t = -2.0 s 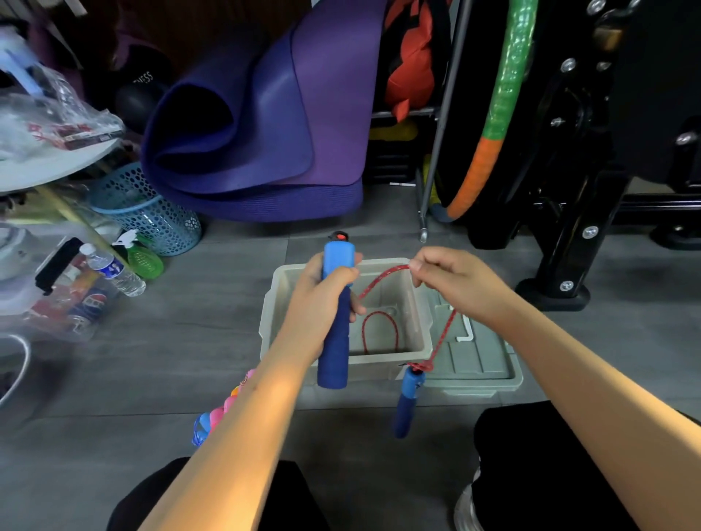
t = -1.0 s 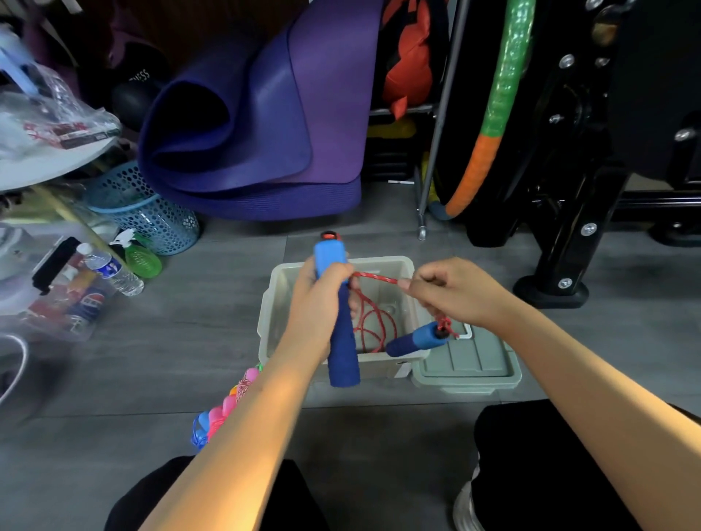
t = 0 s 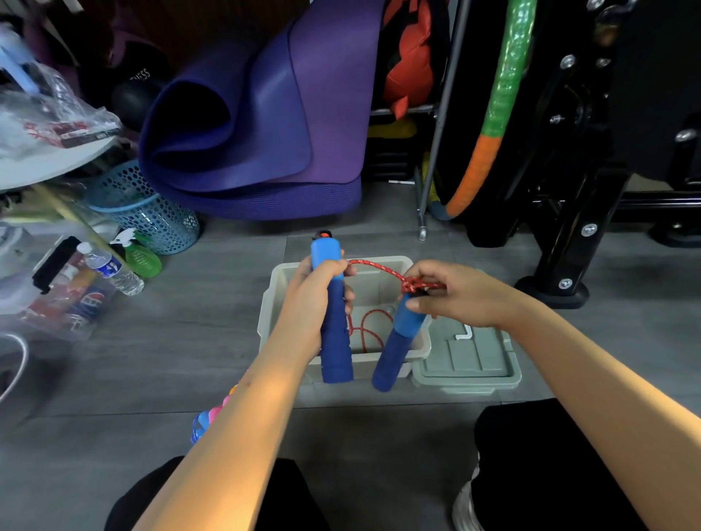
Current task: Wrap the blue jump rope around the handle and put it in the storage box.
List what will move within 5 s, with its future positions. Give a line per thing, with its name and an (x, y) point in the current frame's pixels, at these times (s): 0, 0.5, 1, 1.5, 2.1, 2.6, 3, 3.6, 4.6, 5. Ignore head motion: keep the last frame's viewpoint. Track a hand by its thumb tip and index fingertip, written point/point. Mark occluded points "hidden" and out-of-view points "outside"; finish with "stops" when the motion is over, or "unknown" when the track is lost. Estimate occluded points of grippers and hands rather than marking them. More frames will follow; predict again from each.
blue-handled jump rope with red cord: (336, 312) (382, 324) (386, 315) (375, 313) (351, 290) (361, 291) (365, 290) (358, 284) (348, 276) (342, 272)
left hand: (343, 265)/(346, 259) (389, 287)/(395, 288) (400, 325)/(404, 289) (387, 333)/(394, 319) (364, 297)/(368, 288) (376, 293)/(378, 288) (378, 300)/(377, 288) (370, 290)/(374, 280) (364, 276)/(365, 270) (359, 267)/(356, 265)
right hand: (404, 303)/(399, 291) (404, 253)/(405, 253) (415, 244)/(416, 253) (408, 259)/(395, 223) (405, 259)/(409, 222) (415, 262)/(418, 262) (418, 261)/(409, 265) (412, 263)/(396, 239) (396, 281)/(379, 256) (381, 283)/(374, 277)

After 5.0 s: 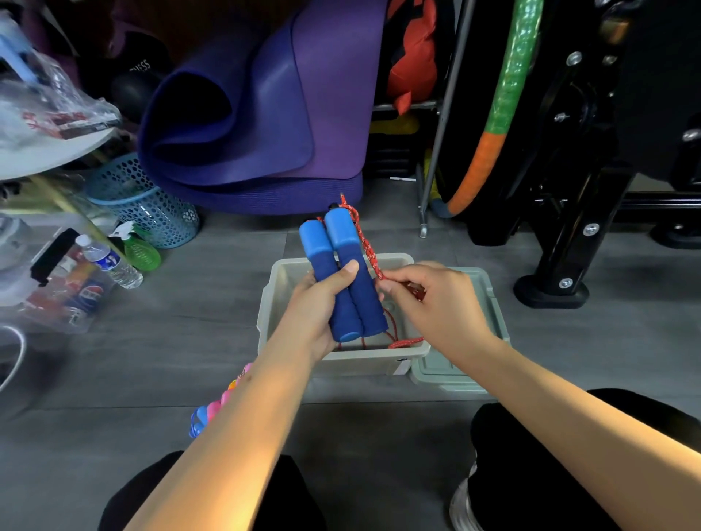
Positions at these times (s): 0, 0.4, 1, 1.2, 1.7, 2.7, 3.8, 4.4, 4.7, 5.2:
blue-handled jump rope with red cord: (344, 268) (348, 275) (324, 272) (342, 287) (375, 310) (397, 333) (403, 352) (370, 320) (366, 299) (361, 287)
left hand: (361, 263)/(357, 261) (369, 270)/(365, 271) (355, 276)/(342, 267) (364, 299)/(352, 276) (415, 339)/(405, 311) (397, 343)/(407, 334) (401, 366)/(393, 361) (367, 334)/(363, 331) (361, 304)/(367, 275) (359, 284)/(362, 269)
right hand: (383, 279)/(376, 274) (377, 290)/(373, 286) (380, 296)/(381, 293) (401, 271)/(403, 268) (378, 285)/(376, 288) (380, 276)/(385, 287) (380, 295)/(389, 302) (411, 277)/(376, 293) (409, 301)/(381, 304) (375, 297)/(372, 302)

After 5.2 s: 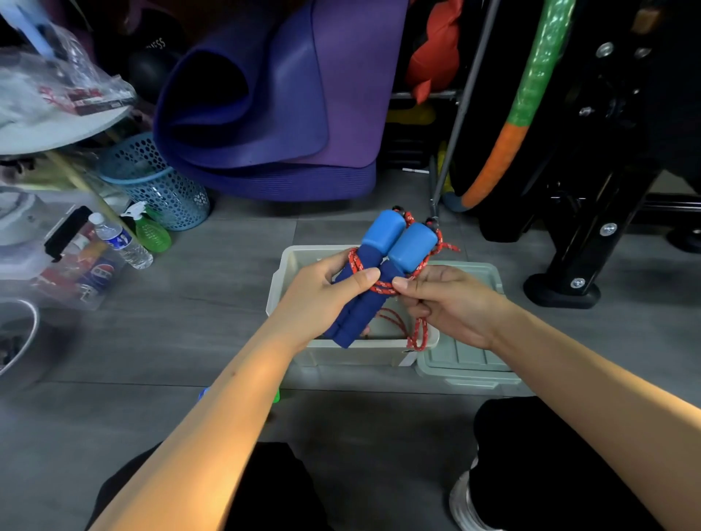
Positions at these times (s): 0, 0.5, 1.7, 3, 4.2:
blue-handled jump rope with red cord: (379, 274) (379, 271) (356, 266) (405, 340) (377, 280)
left hand: (378, 271)/(381, 256) (376, 260)/(368, 237) (362, 253)/(343, 260) (415, 345)/(419, 296) (364, 252)/(380, 261)
right hand: (394, 285)/(389, 289) (394, 271)/(384, 285) (381, 290)/(385, 297) (395, 319)/(397, 300) (393, 275)/(390, 282)

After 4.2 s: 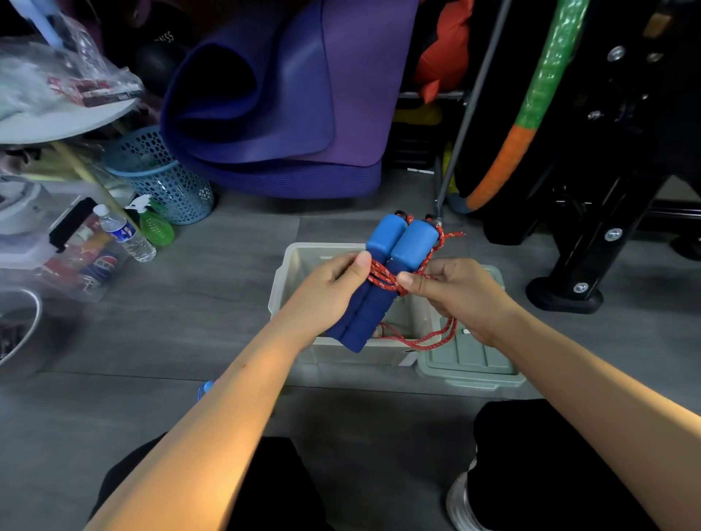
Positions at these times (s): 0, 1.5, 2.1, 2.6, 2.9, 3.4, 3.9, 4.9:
blue-handled jump rope with red cord: (382, 278) (383, 265) (363, 253) (392, 339) (393, 340) (384, 288) (382, 264) (393, 352)
left hand: (370, 250)/(386, 259) (389, 269)/(389, 263) (369, 260)/(363, 254) (387, 354)/(401, 329) (385, 353)/(408, 320) (377, 309)/(385, 283) (383, 276)/(383, 262) (384, 365)/(402, 334)
right hand: (399, 273)/(395, 280) (403, 260)/(406, 288) (399, 270)/(409, 284) (393, 320)/(406, 294) (396, 299)/(397, 304) (452, 265)/(402, 264) (403, 261)/(406, 285) (396, 311)/(413, 303)

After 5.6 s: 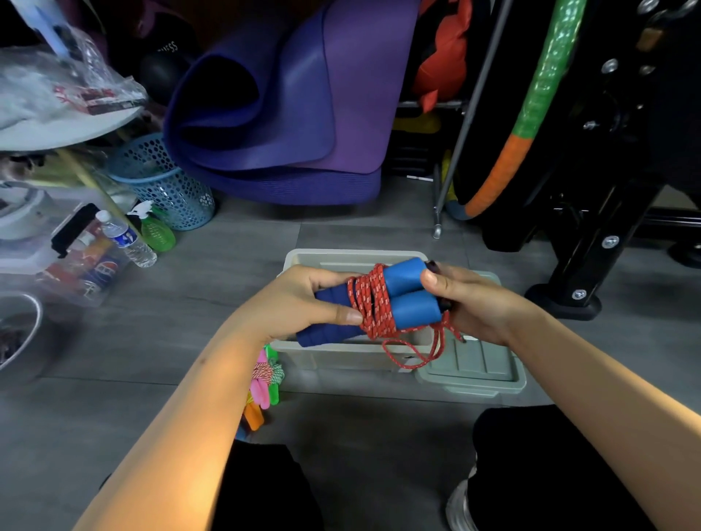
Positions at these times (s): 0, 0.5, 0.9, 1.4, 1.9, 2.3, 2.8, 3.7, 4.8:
blue-handled jump rope with red cord: (373, 303) (381, 267) (379, 265) (385, 323) (396, 354) (384, 320) (378, 269) (366, 267) (405, 331)
left hand: (370, 324)/(379, 284) (377, 285)/(379, 273) (380, 279)/(377, 263) (381, 339)/(387, 302) (382, 365)/(407, 329) (370, 334)/(388, 293) (374, 286)/(366, 230) (368, 276)/(344, 228) (415, 331)/(392, 316)
right hand: (429, 288)/(390, 281) (390, 280)/(386, 281) (389, 278)/(390, 300) (380, 320)/(399, 303) (396, 314)/(398, 311) (427, 274)/(383, 278) (400, 284)/(397, 289) (387, 304)/(390, 304) (385, 299)/(399, 265)

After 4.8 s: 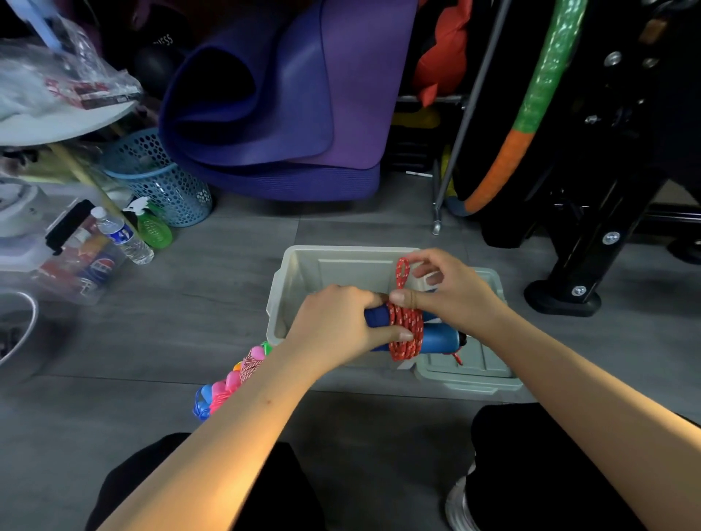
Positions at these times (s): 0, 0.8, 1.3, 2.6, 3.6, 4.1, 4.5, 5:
blue-handled jump rope with red cord: (404, 330) (390, 314) (390, 313) (397, 285) (395, 282) (392, 286) (395, 284) (391, 298)
left hand: (415, 329)/(392, 314) (392, 281)/(397, 279) (385, 296)/(378, 304) (390, 289)/(382, 274) (386, 279)/(376, 266) (377, 273)/(372, 277) (381, 276)/(378, 268) (373, 286)/(372, 274)
right hand: (384, 297)/(399, 262) (377, 328)/(380, 292) (388, 334)/(384, 288) (391, 286)/(382, 266) (395, 267)/(382, 251) (387, 279)/(376, 259) (390, 272)/(385, 261) (382, 292)/(376, 282)

